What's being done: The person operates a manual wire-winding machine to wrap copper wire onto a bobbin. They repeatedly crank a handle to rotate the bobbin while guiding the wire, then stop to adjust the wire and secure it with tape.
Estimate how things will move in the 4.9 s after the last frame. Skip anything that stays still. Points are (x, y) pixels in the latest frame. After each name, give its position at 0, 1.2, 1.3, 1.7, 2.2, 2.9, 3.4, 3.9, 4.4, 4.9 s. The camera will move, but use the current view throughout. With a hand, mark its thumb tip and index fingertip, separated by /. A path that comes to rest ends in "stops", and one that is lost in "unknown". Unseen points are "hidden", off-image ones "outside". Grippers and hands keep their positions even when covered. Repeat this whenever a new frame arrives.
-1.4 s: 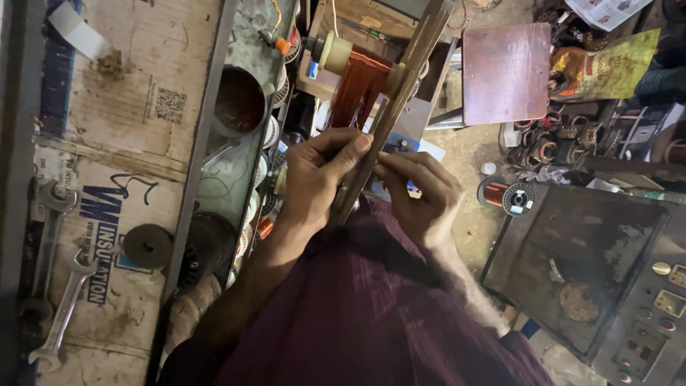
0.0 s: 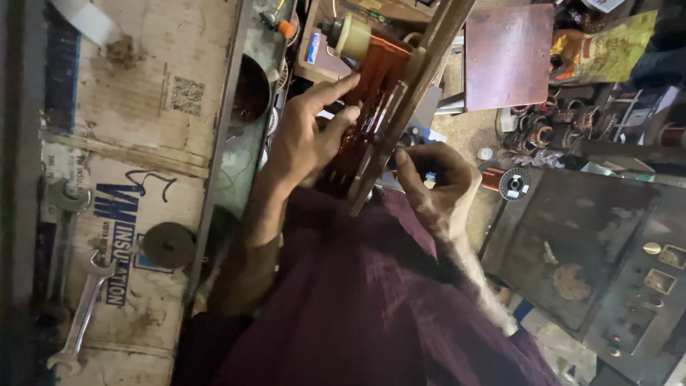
wooden winding frame with copper coil: (384, 113) (375, 113) (377, 115) (376, 116) (376, 111) (377, 111) (382, 107) (364, 105) (394, 53) (395, 75)
winding machine crank handle: hidden hidden hidden hidden hidden hidden hidden (428, 170) (432, 152) (452, 142)
left hand: (355, 110)/(353, 76) (356, 109)/(360, 103) (361, 109)/(365, 97) (354, 104)/(355, 94) (358, 127)/(360, 110) (347, 116)/(353, 107) (359, 115)/(358, 101) (287, 155)/(297, 148) (293, 219)/(302, 229) (298, 231)/(299, 242)
right hand: (402, 156)/(406, 153) (379, 102)/(378, 97) (381, 99)/(379, 93) (358, 121)/(374, 98) (367, 92)/(365, 87) (359, 111)/(367, 83) (390, 115)/(394, 107) (430, 169)/(440, 140) (413, 151)/(445, 133) (428, 158)/(466, 127)

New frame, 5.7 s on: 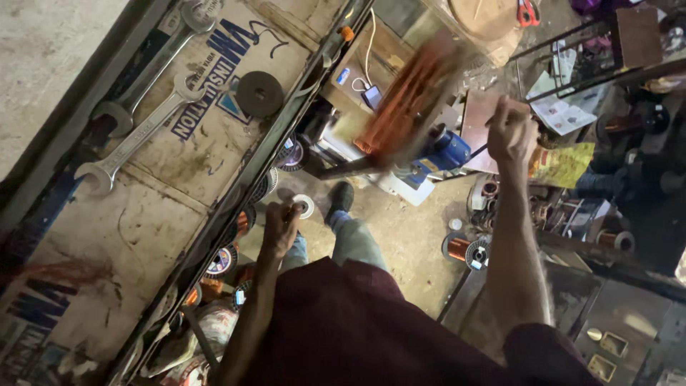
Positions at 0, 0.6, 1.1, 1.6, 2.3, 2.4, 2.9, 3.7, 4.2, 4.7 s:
winding machine crank handle: (488, 144) (438, 187) (495, 149) (435, 184) (472, 140) (462, 147) (460, 188) (433, 193) (481, 141) (435, 190)
left hand: (301, 206)/(294, 215) (296, 208)/(294, 212) (301, 196)/(299, 207) (296, 208)/(294, 217) (298, 196)/(292, 212) (298, 200)/(290, 214) (304, 191)/(300, 205) stops
right hand: (502, 92)/(487, 123) (445, 174)/(438, 174) (548, 112)/(530, 121) (443, 166)/(438, 169) (493, 108)/(482, 123) (469, 111)/(466, 123) (504, 171)/(489, 178) (445, 183)/(436, 191) (511, 108)/(496, 121) (448, 179)/(440, 186)

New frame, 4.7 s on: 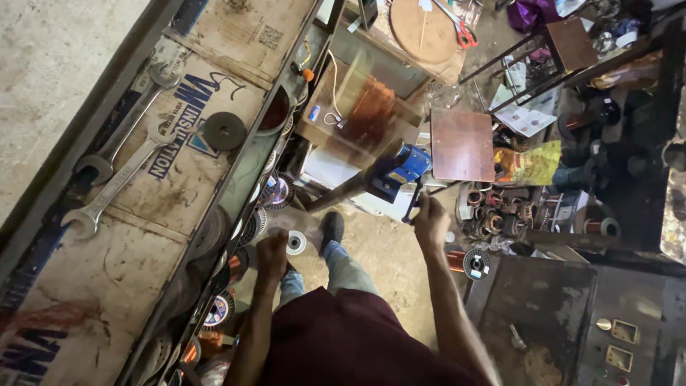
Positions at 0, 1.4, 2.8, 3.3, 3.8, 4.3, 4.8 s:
wooden winding frame with copper coil: (373, 116) (367, 131) (362, 131) (366, 125) (364, 131) (364, 127) (366, 124)
winding machine crank handle: (413, 204) (453, 163) (423, 181) (445, 188) (426, 173) (435, 192) (429, 168)
right hand: (422, 192)/(417, 200) (482, 126)/(468, 138) (419, 158)/(417, 165) (481, 169)/(459, 179) (413, 159)/(413, 169) (484, 174)/(464, 185) (428, 146)/(422, 158)

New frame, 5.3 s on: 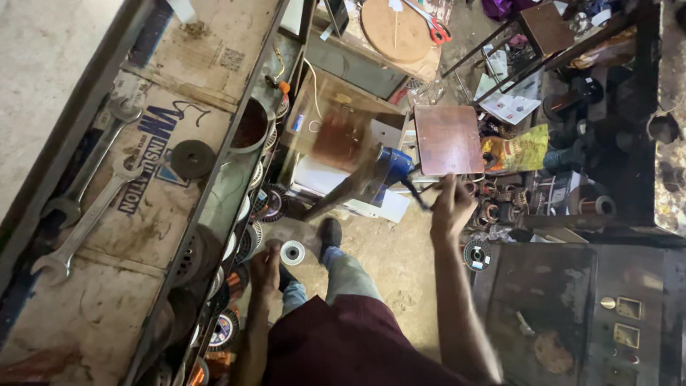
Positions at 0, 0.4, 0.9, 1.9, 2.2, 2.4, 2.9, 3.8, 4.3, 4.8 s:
winding machine crank handle: (418, 197) (421, 150) (404, 208) (399, 210) (440, 178) (432, 153) (399, 200) (414, 161) (405, 211) (421, 168)
right hand: (453, 173)/(437, 188) (428, 127)/(420, 137) (423, 195)/(411, 206) (410, 193)/(403, 204) (467, 150)/(455, 162) (456, 115)/(445, 129) (400, 182)/(399, 193) (408, 139)/(408, 155) (418, 198)/(409, 210) (403, 162)/(410, 144)

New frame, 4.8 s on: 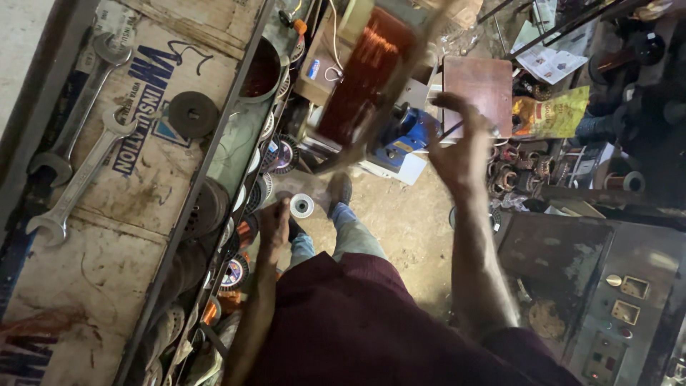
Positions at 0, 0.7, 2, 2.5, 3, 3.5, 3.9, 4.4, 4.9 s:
wooden winding frame with copper coil: (370, 80) (386, 101) (353, 97) (354, 103) (359, 106) (357, 105) (373, 78) (373, 78) (375, 85)
left hand: (288, 198)/(290, 209) (294, 186)/(292, 200) (269, 120)/(269, 112) (253, 83)/(249, 71) (233, 60)/(226, 58) (234, 54)/(229, 51) (275, 54)/(272, 55) (326, 82)/(326, 79) (355, 82)/(349, 60)
right hand: (430, 122)/(441, 102) (389, 119)/(399, 115) (368, 135)/(386, 119) (379, 143)/(389, 117) (380, 141)/(390, 115) (379, 138)/(390, 118) (397, 119)/(403, 94) (365, 126)/(367, 115) (389, 119)/(394, 107)

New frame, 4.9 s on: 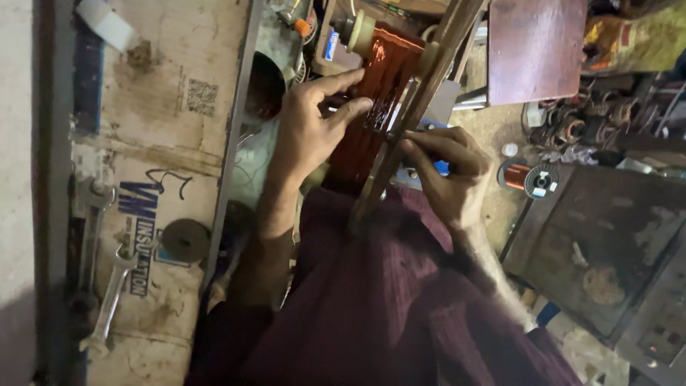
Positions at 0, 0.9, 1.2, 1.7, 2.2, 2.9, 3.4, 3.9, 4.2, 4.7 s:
wooden winding frame with copper coil: (388, 113) (385, 111) (386, 113) (377, 118) (378, 118) (380, 113) (381, 121) (373, 126) (373, 124) (376, 146)
left hand: (365, 104)/(358, 74) (340, 89)/(338, 77) (358, 102)/(359, 87) (332, 91)/(335, 85) (330, 95)/(331, 81) (345, 96)/(343, 89) (322, 187)/(300, 137) (321, 203)/(317, 200) (296, 225)/(294, 216) (315, 284)/(316, 280)
right hand: (407, 146)/(413, 131) (371, 117)/(369, 103) (378, 97)/(378, 81) (362, 108)/(364, 92) (354, 116)/(364, 85) (364, 110)/(366, 94) (434, 83)/(453, 53) (419, 92)/(448, 53) (426, 80)/(450, 39) (322, 277)/(311, 270)

